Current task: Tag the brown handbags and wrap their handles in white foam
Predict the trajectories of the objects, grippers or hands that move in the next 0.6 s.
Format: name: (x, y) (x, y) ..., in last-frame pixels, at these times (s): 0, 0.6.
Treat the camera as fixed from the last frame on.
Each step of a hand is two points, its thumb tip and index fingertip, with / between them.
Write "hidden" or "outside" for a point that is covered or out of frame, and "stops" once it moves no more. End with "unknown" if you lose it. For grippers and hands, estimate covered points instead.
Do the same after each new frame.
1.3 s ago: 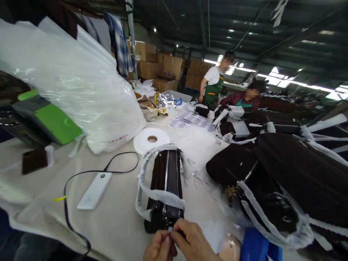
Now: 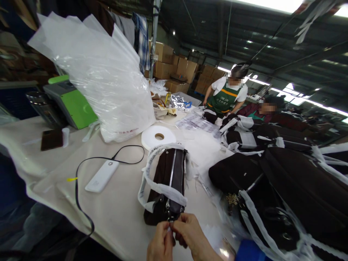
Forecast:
right hand: (174, 225)/(177, 228) (182, 226)/(178, 228)

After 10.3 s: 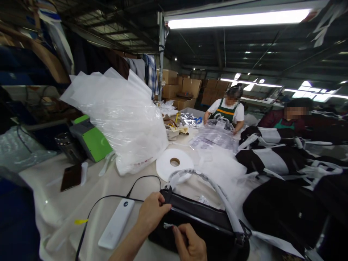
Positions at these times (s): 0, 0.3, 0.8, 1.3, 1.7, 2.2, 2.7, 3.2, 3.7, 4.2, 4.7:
dark brown handbag with foam-wrapped handles: (200, 226) (199, 230) (198, 232) (196, 233) (194, 234) stops
white hang tag with string: (172, 228) (171, 227) (170, 223) (169, 248) (166, 245) (164, 245) (164, 244) (164, 243) (156, 235) (154, 238) (156, 238)
left hand: (168, 203)/(164, 204) (169, 200)/(166, 198) (173, 197)/(165, 197) (173, 198)/(165, 197) (173, 198)/(164, 197) (167, 198)/(167, 200) (160, 208)/(169, 208) (162, 207)/(166, 211) (148, 208)/(152, 209) (145, 208)/(149, 208) (166, 197)/(168, 197)
right hand: (173, 228)/(173, 240) (173, 228)/(172, 239) (171, 221)/(171, 235) (171, 218)/(172, 234) (167, 216)/(168, 231) (166, 213)/(166, 225) (166, 212)/(166, 224) (166, 212)/(167, 223) (165, 225)/(163, 215) (165, 211)/(161, 203) (168, 215)/(164, 207)

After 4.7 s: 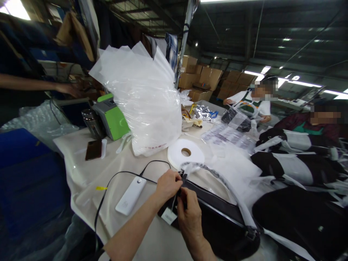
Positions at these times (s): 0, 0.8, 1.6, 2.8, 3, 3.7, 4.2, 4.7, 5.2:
white hang tag with string: (169, 215) (167, 216) (167, 217) (166, 216) (166, 216) (170, 209) (164, 203) (163, 212) (170, 218)
left hand: (179, 181)/(181, 182) (173, 183)/(177, 182) (173, 184)/(173, 189) (163, 207)/(162, 212) (166, 207)/(163, 210) (168, 194)/(166, 197) (166, 190)/(164, 193) (167, 192)/(164, 198) (164, 207)/(162, 213)
right hand: (182, 198)/(179, 190) (181, 199)/(177, 192) (180, 199)/(177, 192) (171, 196)/(172, 204) (172, 198)/(174, 206) (174, 211)/(178, 211) (166, 208)/(167, 209) (164, 213)/(163, 212) (171, 222)/(167, 222)

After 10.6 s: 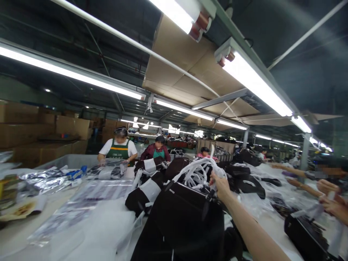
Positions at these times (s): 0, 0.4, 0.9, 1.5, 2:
dark brown handbag with foam-wrapped handles: (182, 226) outside hidden hidden hidden
right hand: (211, 168)/(211, 176) (152, 181)/(155, 194) outside unknown

